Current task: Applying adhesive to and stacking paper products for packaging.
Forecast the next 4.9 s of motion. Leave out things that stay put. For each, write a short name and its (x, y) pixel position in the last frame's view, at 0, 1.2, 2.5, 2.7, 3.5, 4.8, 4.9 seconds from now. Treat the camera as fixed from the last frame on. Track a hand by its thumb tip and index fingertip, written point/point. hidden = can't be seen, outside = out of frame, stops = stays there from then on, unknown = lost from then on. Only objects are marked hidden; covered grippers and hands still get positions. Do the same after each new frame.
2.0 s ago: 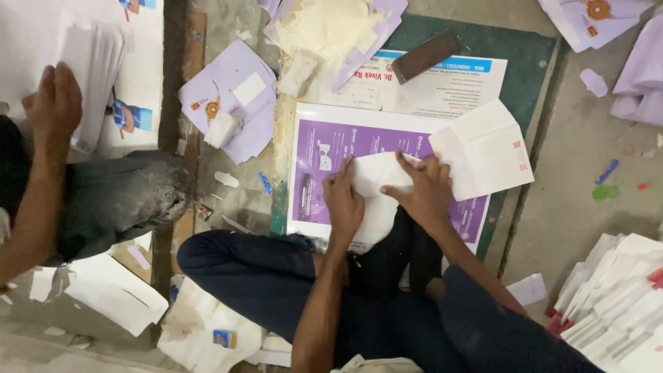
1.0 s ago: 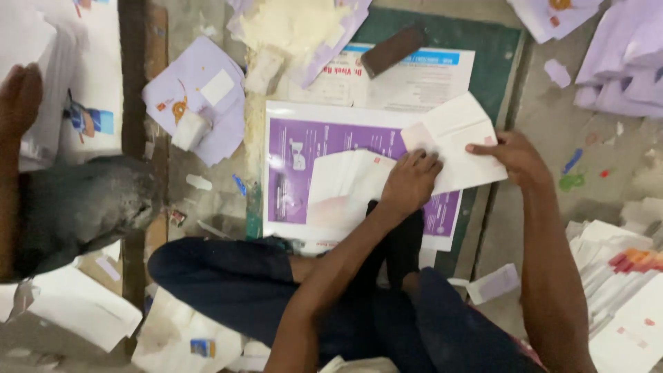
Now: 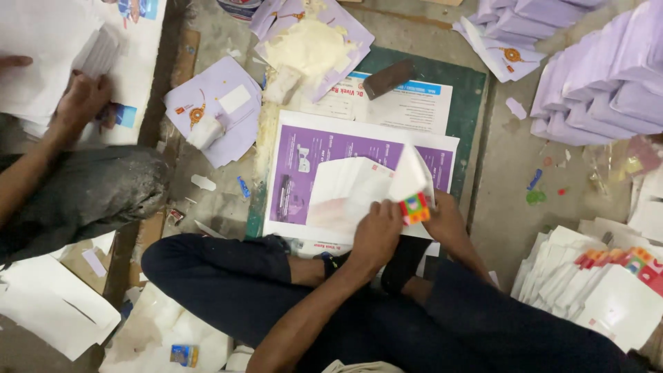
stack of white envelopes with colourful print: (412, 186) (403, 169) (401, 169) (399, 171) (403, 172) stops
left hand: (393, 223)/(391, 212) (377, 159)/(379, 155) (379, 159)/(373, 154) (375, 170)/(368, 161) (384, 155)/(379, 149) (382, 170)/(376, 156) (392, 176)/(380, 160)
right hand: (414, 210)/(416, 202) (419, 191)/(410, 170) (409, 190)/(409, 171) (411, 191)/(410, 173) (415, 172)/(422, 168) stops

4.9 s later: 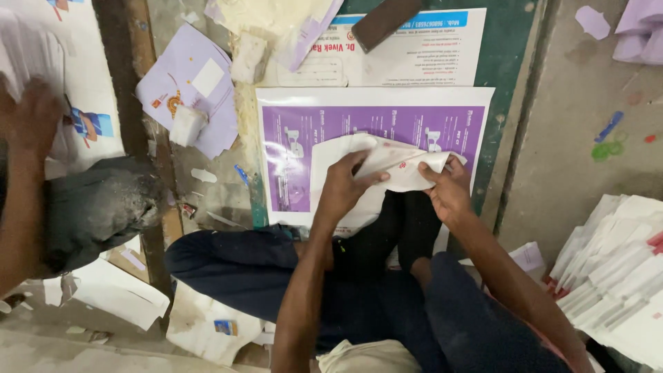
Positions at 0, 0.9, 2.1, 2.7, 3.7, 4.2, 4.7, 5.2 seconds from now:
stack of white envelopes with colourful print: (404, 167) (411, 168) (414, 164) (408, 164) (411, 161) (416, 163) (423, 165) (428, 167)
left hand: (383, 180)/(370, 158) (383, 170)/(375, 150) (389, 166)/(378, 145) (395, 179)/(378, 150) (374, 172)/(373, 161) (394, 174)/(385, 155) (393, 159)/(390, 151) (396, 160)/(401, 152)
right hand: (422, 165)/(432, 157) (424, 167)/(435, 160) (425, 166)/(432, 154) (425, 166)/(424, 158) (433, 167)/(437, 158) (431, 166)/(436, 153) (440, 162)/(442, 152) (453, 162)/(459, 150)

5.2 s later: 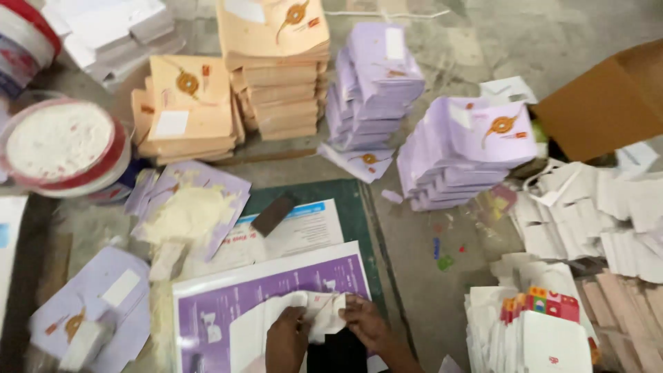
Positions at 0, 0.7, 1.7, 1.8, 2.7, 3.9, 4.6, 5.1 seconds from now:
stack of white envelopes with colourful print: (325, 313) (328, 299) (316, 308) (319, 310) (317, 306) (316, 302) (298, 306) (294, 300)
left hand: (297, 316)/(299, 307) (306, 311)/(300, 287) (301, 318)/(292, 305) (311, 323)/(300, 302) (294, 319)/(292, 301) (300, 312)/(296, 297) (284, 322)/(283, 314) (261, 309)/(236, 290)
right hand: (343, 302)/(344, 292) (347, 293)/(349, 285) (335, 301)/(331, 294) (337, 303)/(333, 297) (337, 303)/(332, 298) (336, 302)/(330, 292) (301, 305)/(300, 287) (295, 318)/(304, 272)

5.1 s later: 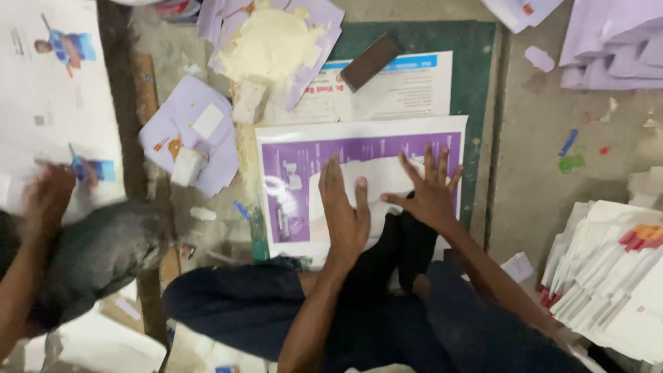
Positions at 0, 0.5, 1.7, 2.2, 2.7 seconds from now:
stack of white envelopes with colourful print: (385, 182) (382, 192) (393, 201) (385, 190) (403, 193)
fanned stack of white envelopes: (326, 205) (326, 205) (356, 214) hidden hidden
left hand: (357, 186)/(334, 161) (320, 222)/(298, 211) (340, 220)/(331, 206) (365, 224)/(353, 216) (378, 236)/(356, 206)
right hand: (384, 201)/(403, 156) (382, 207)/(396, 165) (406, 178)/(409, 151) (396, 188)/(398, 166) (385, 239)/(376, 200)

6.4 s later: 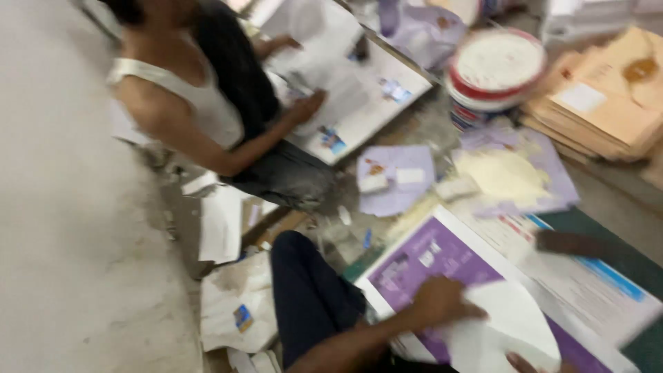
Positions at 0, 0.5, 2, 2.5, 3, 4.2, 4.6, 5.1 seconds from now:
stack of white envelopes with colourful print: (508, 327) (511, 308) (524, 321) (518, 355) (501, 364) (529, 353) (518, 367) outside
left hand: (483, 308)/(463, 305) (475, 294)/(456, 294) (510, 344)/(504, 280) (510, 352)/(513, 296) (490, 342)/(501, 323) (503, 343)/(511, 324) (503, 346)/(510, 329) outside
right hand: (507, 349)/(511, 334) (525, 320)/(556, 314) (513, 358)/(585, 331) (537, 370)/(589, 343) (518, 368)/(545, 359) (534, 370)/(563, 366) outside/(556, 367) outside

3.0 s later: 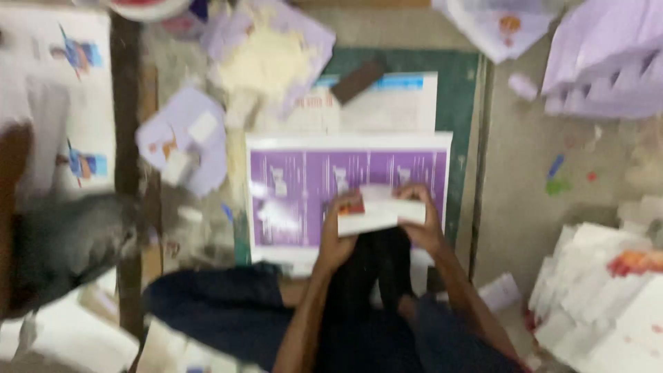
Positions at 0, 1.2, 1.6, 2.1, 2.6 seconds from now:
stack of white envelopes with colourful print: (380, 212) (391, 186) (393, 201) (448, 211) outside
left hand: (363, 204)/(359, 184) (372, 195)/(367, 177) (375, 196)/(370, 180) (410, 210)/(412, 198) (379, 197)/(382, 190)
right hand: (391, 203)/(402, 181) (402, 194)/(414, 176) (410, 198)/(413, 177) (491, 241)/(502, 220) outside

